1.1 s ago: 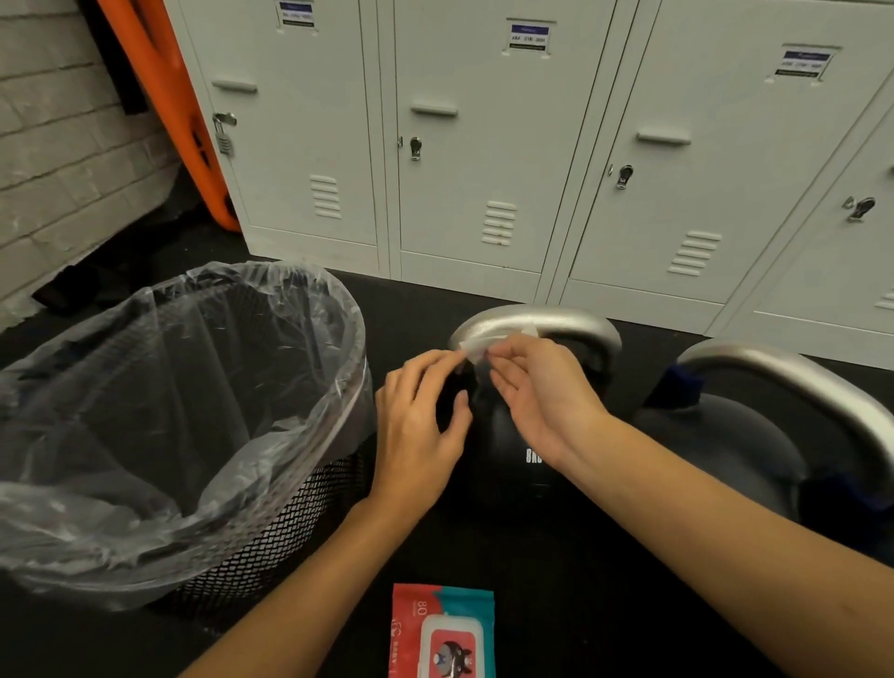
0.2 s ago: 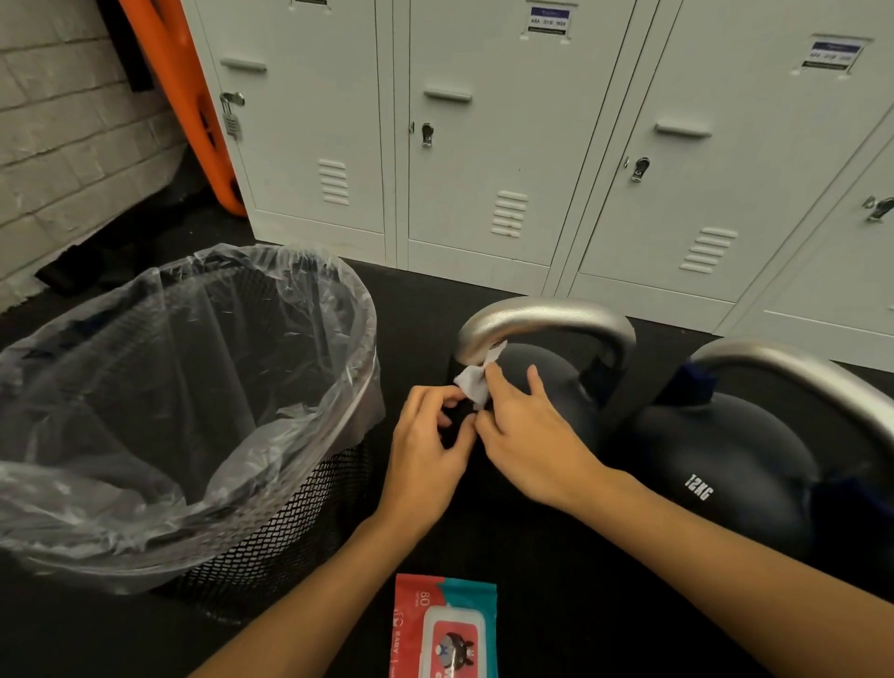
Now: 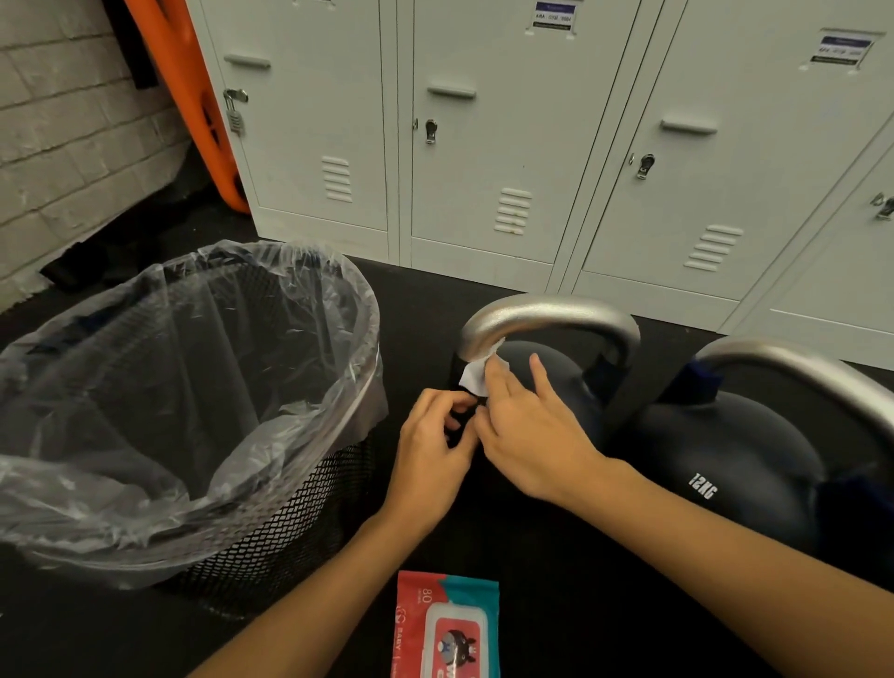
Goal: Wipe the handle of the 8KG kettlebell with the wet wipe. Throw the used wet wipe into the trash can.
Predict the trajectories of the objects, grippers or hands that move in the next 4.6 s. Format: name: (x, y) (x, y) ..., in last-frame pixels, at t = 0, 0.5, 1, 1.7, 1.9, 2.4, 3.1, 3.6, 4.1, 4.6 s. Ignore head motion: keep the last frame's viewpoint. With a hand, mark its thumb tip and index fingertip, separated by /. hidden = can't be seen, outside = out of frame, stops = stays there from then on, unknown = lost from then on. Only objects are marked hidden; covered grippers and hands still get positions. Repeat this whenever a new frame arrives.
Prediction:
white wet wipe: (478, 373) (479, 389) (489, 394) (478, 392) (472, 412) (486, 407) (537, 286) (546, 315) (459, 297) (335, 270)
left hand: (478, 421)/(480, 403) (478, 417)/(476, 394) (465, 400)/(475, 392) (445, 390)/(459, 386) (442, 389)/(459, 386) (448, 374)/(476, 391) (502, 275)/(516, 261) (492, 335)/(524, 292) (464, 301)/(475, 254) (297, 254)/(296, 228)
right hand: (476, 408)/(475, 383) (484, 426)/(485, 377) (476, 411)/(480, 336) (485, 404)/(489, 336) (494, 437)/(468, 363) (486, 402)/(464, 395) (555, 266)/(542, 258) (566, 287)/(544, 284) (476, 329)/(455, 324) (329, 257)/(319, 233)

